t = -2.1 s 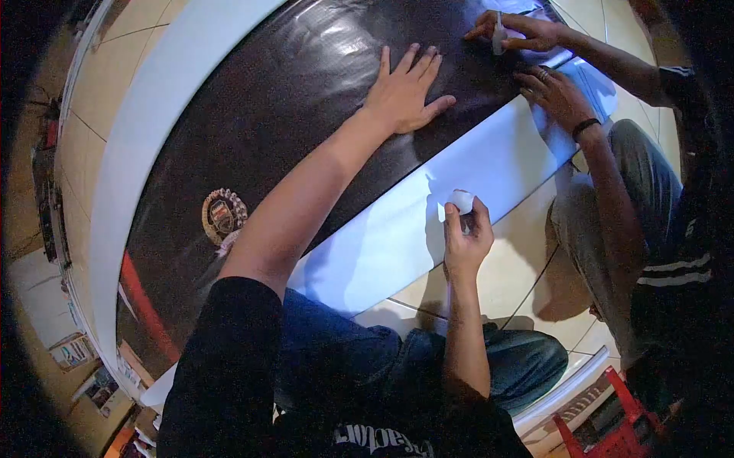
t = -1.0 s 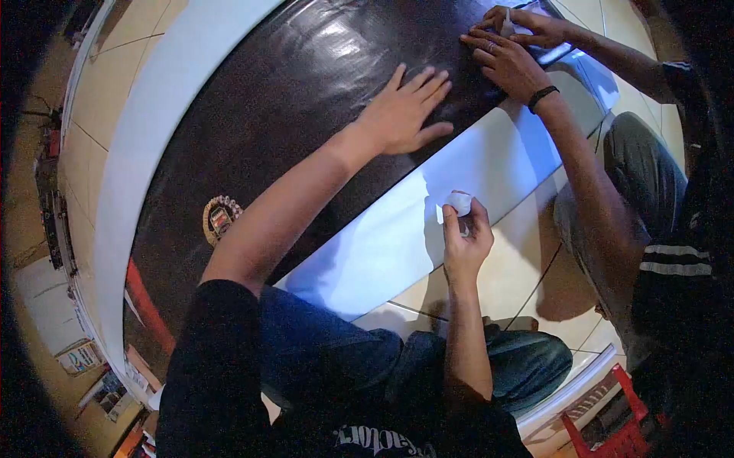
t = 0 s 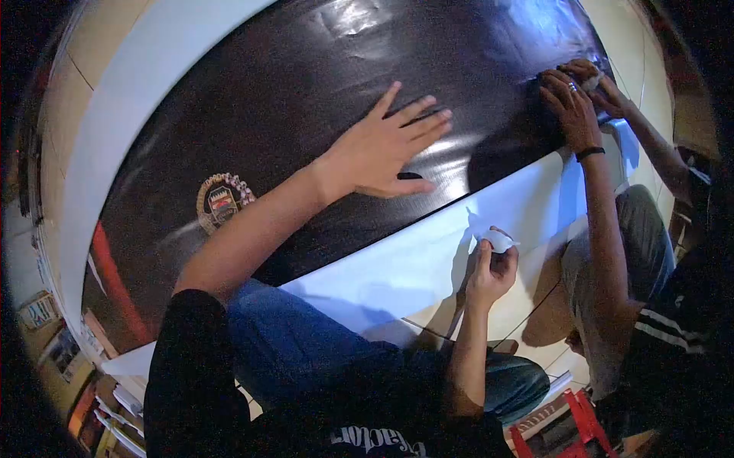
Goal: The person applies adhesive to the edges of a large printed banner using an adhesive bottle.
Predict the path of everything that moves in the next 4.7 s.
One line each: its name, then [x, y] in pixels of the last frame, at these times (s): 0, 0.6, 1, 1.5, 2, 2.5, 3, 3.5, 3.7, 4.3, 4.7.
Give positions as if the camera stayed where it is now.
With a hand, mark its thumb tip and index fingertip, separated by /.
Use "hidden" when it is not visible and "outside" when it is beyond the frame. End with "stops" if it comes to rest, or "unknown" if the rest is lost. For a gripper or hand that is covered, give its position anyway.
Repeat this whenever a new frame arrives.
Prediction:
left hand: [432, 184]/[445, 120] [443, 173]/[445, 105] [447, 174]/[448, 109] [483, 150]/[487, 95] [507, 131]/[516, 81] [501, 136]/[509, 88] unknown

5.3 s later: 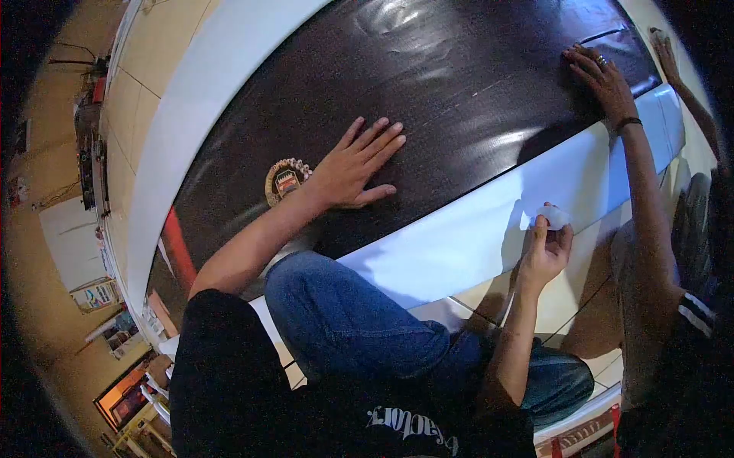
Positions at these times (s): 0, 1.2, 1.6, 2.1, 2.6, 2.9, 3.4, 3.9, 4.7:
left hand: [395, 190]/[402, 137] [473, 142]/[478, 85] [486, 118]/[503, 73] [504, 114]/[517, 64] [414, 171]/[424, 122] [379, 190]/[385, 143] [453, 124]/[430, 61] [479, 96]/[459, 41] [385, 159]/[376, 109]

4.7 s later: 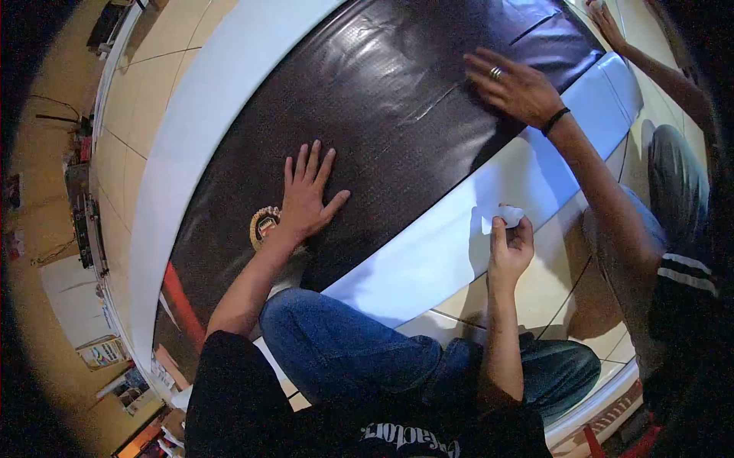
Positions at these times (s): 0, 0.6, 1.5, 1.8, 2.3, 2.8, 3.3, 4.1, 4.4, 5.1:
small white adhesive bottle: [510, 215] [505, 218] [498, 215] [497, 218] [485, 272] [436, 269] [433, 272] [405, 292] stops
right hand: [494, 219]/[506, 208] [489, 220]/[498, 212] [484, 220]/[497, 209] [487, 223]/[500, 210] [474, 281]/[485, 263] [429, 278]/[434, 258] [428, 282]/[433, 263] [405, 300]/[402, 283] stops

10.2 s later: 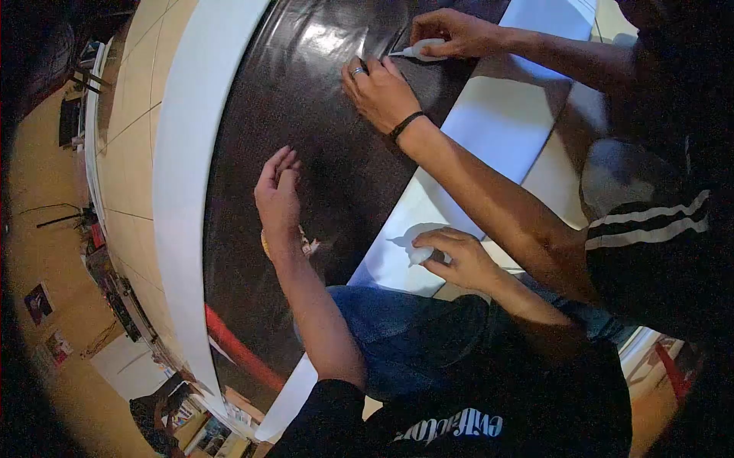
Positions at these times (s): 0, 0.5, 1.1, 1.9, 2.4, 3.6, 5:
left hand: [289, 168]/[286, 148] [284, 173]/[282, 149] [272, 174]/[265, 154] [281, 179]/[271, 157] [285, 183]/[275, 159] [289, 181]/[277, 159] [291, 177]/[287, 156]

